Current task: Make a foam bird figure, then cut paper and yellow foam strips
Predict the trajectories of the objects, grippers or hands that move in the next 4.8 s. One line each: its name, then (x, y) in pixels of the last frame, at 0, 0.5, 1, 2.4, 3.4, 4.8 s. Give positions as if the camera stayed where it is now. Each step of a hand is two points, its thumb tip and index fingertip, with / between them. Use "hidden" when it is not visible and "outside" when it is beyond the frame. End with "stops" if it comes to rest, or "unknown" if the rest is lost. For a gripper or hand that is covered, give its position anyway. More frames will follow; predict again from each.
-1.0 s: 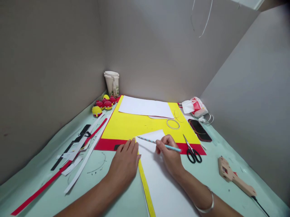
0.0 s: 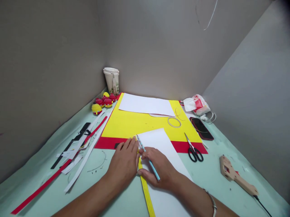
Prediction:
long yellow foam strip: (143, 177) (143, 179) (146, 182) (149, 187) (147, 183) (148, 182)
left hand: (137, 153)/(139, 142) (138, 153)/(140, 142) (139, 153)/(140, 142) (141, 156)/(140, 142) (143, 157)/(140, 143) (143, 159)/(140, 143)
right hand: (142, 173)/(142, 162) (143, 171)/(139, 161) (142, 178)/(140, 161) (144, 190)/(139, 168) (146, 180)/(142, 165) (146, 181)/(143, 168)

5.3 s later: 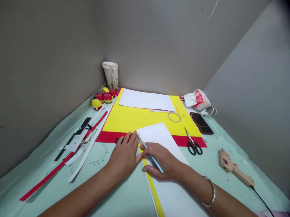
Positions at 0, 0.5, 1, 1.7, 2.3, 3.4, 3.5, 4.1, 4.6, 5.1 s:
light blue pencil: (150, 153) (150, 151) (155, 131) (152, 132) (146, 138) (156, 136) stops
right hand: (145, 171)/(143, 159) (148, 164)/(143, 156) (159, 123)/(150, 128) (152, 131)/(147, 133) (143, 149)/(143, 146) (149, 134)/(147, 132) (149, 133)/(147, 133) (148, 134)/(146, 134) stops

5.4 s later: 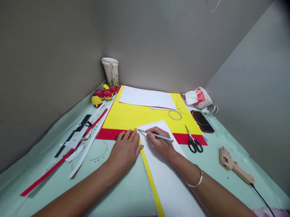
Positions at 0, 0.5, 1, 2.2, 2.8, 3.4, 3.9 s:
light blue pencil: (155, 135) (156, 137) (156, 139) (157, 143) (159, 147) (160, 152) (161, 156)
right hand: (149, 133)/(146, 134) (149, 134)/(147, 136) (150, 136)/(148, 139) (150, 139)/(149, 142) (151, 143)/(150, 146) (152, 147)/(151, 151) (153, 151)/(152, 155)

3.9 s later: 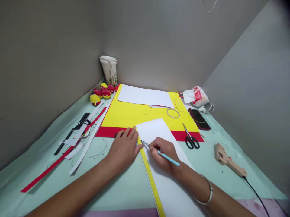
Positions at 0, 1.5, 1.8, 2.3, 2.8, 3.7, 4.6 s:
light blue pencil: (159, 153) (158, 176) (158, 176) (158, 176) (158, 176) (166, 152) (153, 158)
left hand: (141, 144)/(138, 133) (141, 145)/(138, 133) (141, 144)/(137, 133) (143, 144)/(141, 147) (144, 155)/(142, 150) (143, 157)/(140, 145) (146, 156)/(140, 145)
right hand: (152, 147)/(151, 151) (151, 176)/(149, 180) (152, 175)/(150, 180) (152, 176)/(150, 180) (152, 176)/(150, 179) (159, 148)/(153, 144) (145, 158)/(141, 145)

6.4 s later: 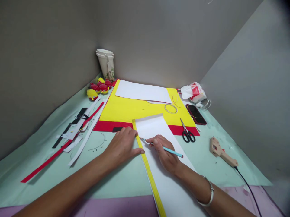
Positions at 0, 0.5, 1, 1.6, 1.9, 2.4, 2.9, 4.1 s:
light blue pencil: (161, 147) (163, 151) (167, 158) (172, 162) (178, 158) (152, 121) (149, 109) (148, 147)
white paper sheet: (159, 166) (159, 166) (159, 166) (159, 166) (159, 166) (167, 162) (162, 151) (153, 132)
long yellow foam strip: (146, 163) (146, 163) (147, 164) (147, 164) (147, 164) (146, 164) (143, 152) (139, 147)
left hand: (142, 150)/(137, 138) (142, 150)/(136, 138) (142, 150)/(137, 138) (142, 150)/(136, 137) (143, 150)/(136, 138) (142, 151)/(137, 138) (138, 137)/(134, 128) (134, 126)/(131, 120)
right hand: (155, 140)/(146, 143) (157, 144)/(147, 147) (160, 150)/(150, 154) (162, 152)/(153, 160) (168, 149)/(159, 150) (151, 121)/(147, 120) (147, 110)/(144, 110) (143, 150)/(141, 147)

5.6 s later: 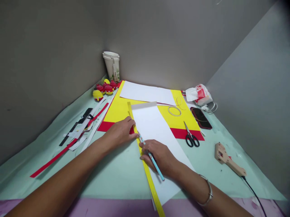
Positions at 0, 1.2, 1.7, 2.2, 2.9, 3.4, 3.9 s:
light blue pencil: (150, 156) (151, 161) (158, 145) (155, 133) (152, 133) (153, 136) (155, 142)
left hand: (138, 134)/(135, 128) (138, 140)/(136, 128) (140, 142)/(136, 129) stops
right hand: (144, 157)/(143, 155) (145, 161)/(143, 163) (152, 142)/(145, 141) (147, 127)/(144, 130) (146, 128)/(142, 130) (146, 131)/(143, 133) (147, 136)/(144, 139)

